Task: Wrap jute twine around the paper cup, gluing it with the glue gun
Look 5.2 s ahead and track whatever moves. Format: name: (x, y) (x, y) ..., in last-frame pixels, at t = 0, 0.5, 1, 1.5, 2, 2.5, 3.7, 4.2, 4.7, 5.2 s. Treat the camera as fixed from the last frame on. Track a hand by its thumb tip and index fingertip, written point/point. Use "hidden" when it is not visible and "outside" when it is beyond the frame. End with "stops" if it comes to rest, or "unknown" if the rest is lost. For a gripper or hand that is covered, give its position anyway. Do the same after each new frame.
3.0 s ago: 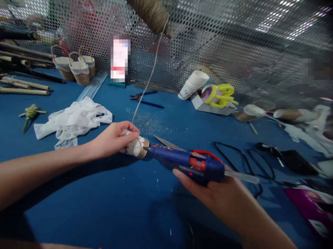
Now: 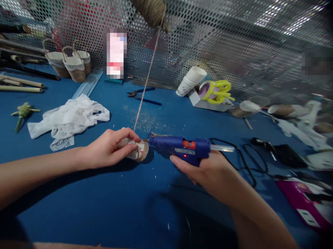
white paper cup with twine-wrapped base: (135, 149) (135, 149) (135, 149) (135, 147) (135, 147) (135, 147) (135, 149) (135, 150) (140, 166) (145, 201)
blue hot glue gun: (181, 149) (189, 155) (183, 149) (190, 159) (188, 163) (186, 164) hidden (189, 116) (192, 118) (196, 122)
left hand: (134, 146)/(137, 143) (133, 146)/(137, 142) (134, 146)/(137, 142) (136, 141)/(137, 141) (137, 141)/(138, 140) (137, 141)/(138, 140) (134, 146)/(137, 143) (134, 149)/(138, 144) (141, 164)/(145, 159) (149, 196)/(149, 189)
right hand: (172, 157)/(192, 175) (177, 164)/(201, 188) (172, 158)/(197, 181) (176, 168)/(179, 176) (176, 174)/(174, 175) (174, 174)/(174, 175) unknown

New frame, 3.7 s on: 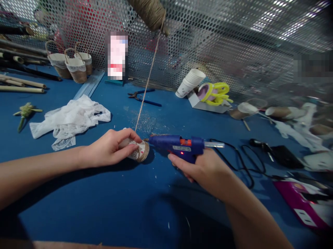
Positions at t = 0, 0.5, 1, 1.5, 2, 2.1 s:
white paper cup with twine-wrapped base: (136, 149) (136, 150) (141, 165) (146, 199) (146, 197) (148, 190)
blue hot glue gun: hidden (189, 117) (192, 119) (196, 122) stops
left hand: (135, 146)/(138, 143) (135, 148)/(139, 144) (142, 164)/(146, 159) (150, 194)/(150, 188) (153, 192)/(152, 185) (155, 184)/(153, 179)

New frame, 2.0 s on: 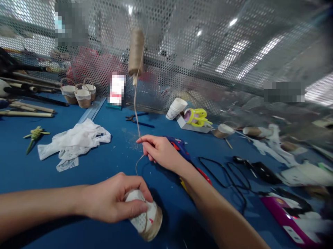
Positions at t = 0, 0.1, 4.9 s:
white paper cup with twine-wrapped base: (143, 214) (145, 206) (134, 154)
left hand: (148, 208)/(148, 203) (150, 200)/(148, 196) unknown

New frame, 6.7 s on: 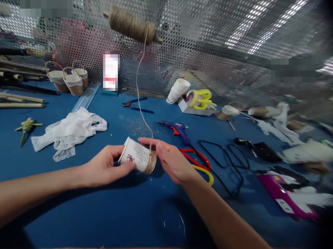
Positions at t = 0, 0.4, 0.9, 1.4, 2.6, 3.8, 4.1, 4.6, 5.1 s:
white paper cup with twine-wrapped base: (137, 156) (135, 158) (135, 162) (135, 164) (134, 163) (134, 161) (135, 163) (134, 152) (131, 153)
left hand: (136, 165)/(139, 165) (136, 161)/(139, 159) (136, 166)/(140, 166) (134, 170)/(136, 170) (139, 161)/(139, 165) (134, 164)/(135, 168) (133, 172)/(125, 178) (132, 161)/(135, 160) (135, 164)/(136, 154)
right hand: (153, 143)/(141, 142) (154, 148)/(156, 154) (154, 149)/(156, 154) (150, 150)/(155, 157) (146, 151)/(148, 157) (143, 151)/(149, 155) (143, 148)/(145, 153) (146, 151)/(143, 145) (141, 155)/(140, 145)

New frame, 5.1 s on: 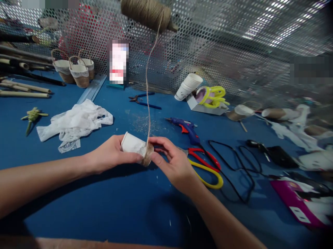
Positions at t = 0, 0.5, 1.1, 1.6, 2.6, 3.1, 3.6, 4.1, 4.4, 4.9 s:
white paper cup with twine-wrapped base: (137, 149) (137, 151) (131, 143) (135, 146) (131, 141) stops
blue hot glue gun: (185, 127) (185, 127) (186, 126) (195, 119) (187, 138) (179, 155) (178, 158) (179, 161) (180, 162) (181, 157)
left hand: (143, 160)/(144, 151) (145, 161)/(144, 155) (141, 143)/(137, 143) (146, 147)/(138, 144) (139, 137)/(133, 140) (138, 135)/(134, 138) (139, 136)/(135, 138) (139, 137)/(137, 139) (139, 138)/(136, 140) (139, 140)/(136, 142)
right hand: (149, 152)/(148, 141) (158, 143)/(156, 140) (186, 133)/(189, 131) (181, 135)/(181, 136) (170, 149)/(169, 151) (169, 163)/(184, 182) (168, 163)/(171, 172) (170, 162)/(171, 171) (170, 163)/(171, 174) (171, 163)/(172, 170)

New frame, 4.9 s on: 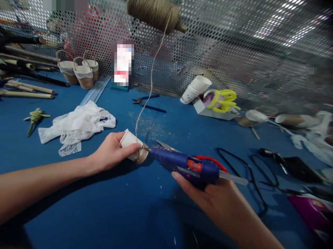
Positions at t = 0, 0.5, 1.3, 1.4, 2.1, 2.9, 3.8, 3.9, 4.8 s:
blue hot glue gun: (187, 167) (186, 161) (186, 162) (188, 166) (189, 167) (185, 158) (189, 165) stops
left hand: (141, 145)/(139, 147) (141, 148)/(139, 149) (141, 148)/(138, 149) (141, 147)/(138, 148) (141, 147)/(138, 148) (140, 152)/(137, 154) (142, 147)/(139, 148) stops
right hand: (177, 173)/(178, 181) (175, 170)/(188, 189) (175, 171)/(190, 191) (176, 172)/(183, 181) (177, 174)/(185, 187) (176, 167)/(194, 189) (175, 174)/(196, 198) unknown

